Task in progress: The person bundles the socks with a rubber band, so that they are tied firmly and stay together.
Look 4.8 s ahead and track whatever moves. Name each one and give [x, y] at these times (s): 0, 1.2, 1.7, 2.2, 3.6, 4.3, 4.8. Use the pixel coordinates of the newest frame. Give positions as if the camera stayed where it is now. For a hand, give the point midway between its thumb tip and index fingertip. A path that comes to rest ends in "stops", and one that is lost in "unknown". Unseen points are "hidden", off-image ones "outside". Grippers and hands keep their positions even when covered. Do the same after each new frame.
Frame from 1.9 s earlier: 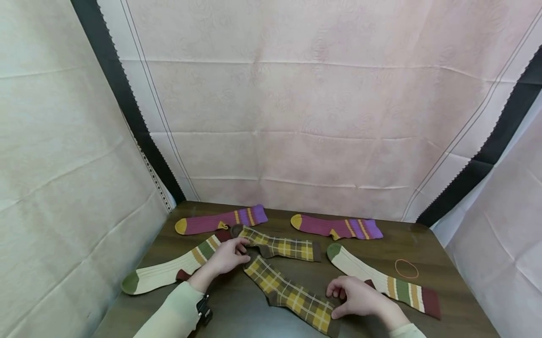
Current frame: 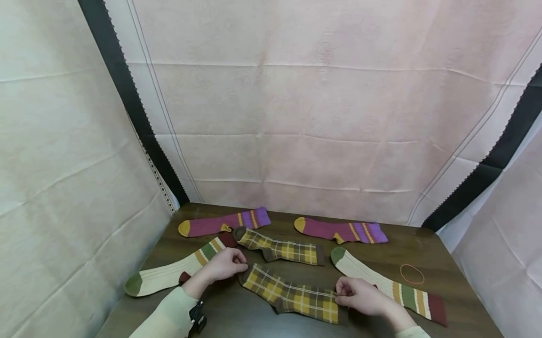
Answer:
left hand: [244, 267] [238, 277] [239, 277] [238, 277] [239, 275] [236, 249] [238, 235]
right hand: [335, 298] [336, 288] [334, 289] [334, 288] [335, 285] [323, 259] [310, 252]

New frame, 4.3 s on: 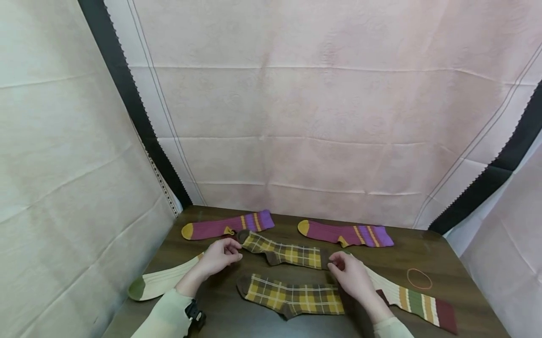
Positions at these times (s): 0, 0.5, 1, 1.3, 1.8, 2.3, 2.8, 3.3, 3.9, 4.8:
left hand: [239, 252] [241, 238] stops
right hand: [327, 263] [314, 255] [317, 247] [317, 248] [318, 249] [320, 251] stops

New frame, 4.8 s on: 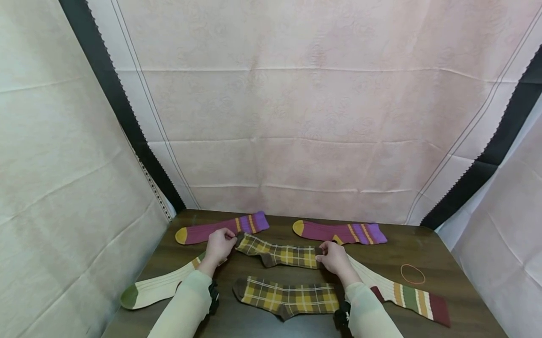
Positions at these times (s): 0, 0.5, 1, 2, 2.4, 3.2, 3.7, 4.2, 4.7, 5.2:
yellow and brown plaid sock: [278, 254] [278, 255] [279, 253] [282, 255] [286, 264] [293, 287] [296, 296] stops
left hand: [233, 238] [235, 238] [236, 234] [236, 234] [235, 242] [243, 265] [246, 273] [245, 277] [244, 277] [240, 281]
right hand: [317, 254] [316, 254] [315, 247] [327, 250] [331, 257] [342, 274] [344, 282] [342, 283] [340, 285] [340, 290]

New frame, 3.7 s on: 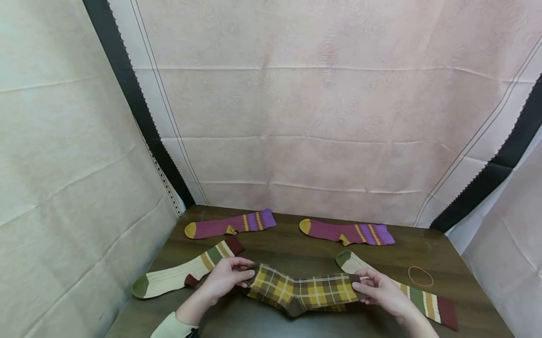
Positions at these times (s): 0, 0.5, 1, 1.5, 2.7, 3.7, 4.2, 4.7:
left hand: [253, 269] [252, 272] [251, 273] [247, 276] [244, 278] [243, 279] [239, 273] [222, 256]
right hand: [350, 281] [348, 282] [346, 284] [346, 289] [346, 293] [346, 293] [346, 287] [319, 266]

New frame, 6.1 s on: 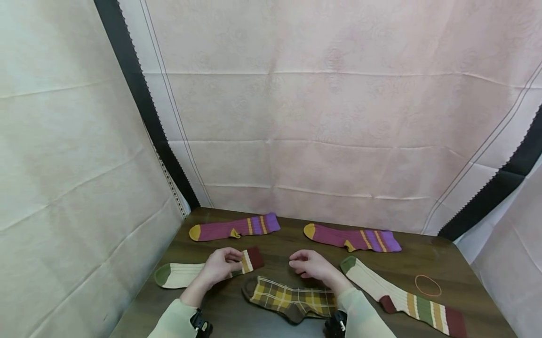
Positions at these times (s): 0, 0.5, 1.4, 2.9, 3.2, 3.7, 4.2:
cream sock with green and orange stripes: [202, 271] [210, 269] [217, 268] [215, 268] [224, 272] stops
left hand: [240, 260] [248, 260] [256, 258] [253, 257] [236, 252] [196, 249] [185, 258]
right hand: [289, 262] [280, 261] [275, 259] [268, 256] stops

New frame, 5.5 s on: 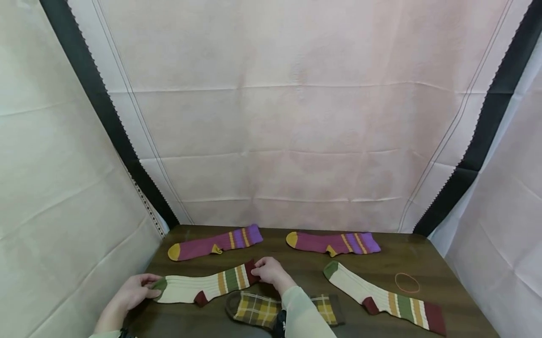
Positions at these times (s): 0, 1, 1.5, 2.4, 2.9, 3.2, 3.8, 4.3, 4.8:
cream sock with green and orange stripes: [205, 286] [205, 286] [204, 285] [215, 276] [229, 269] [239, 272] [267, 288] [280, 296] [286, 308]
left hand: [160, 285] [160, 282] [161, 276] [170, 261] [180, 251] [189, 253] [216, 269] [228, 280] [233, 291]
right hand: [252, 270] [251, 269] [252, 269] [259, 262] [279, 258] [291, 261] [319, 276] [334, 283] [339, 293]

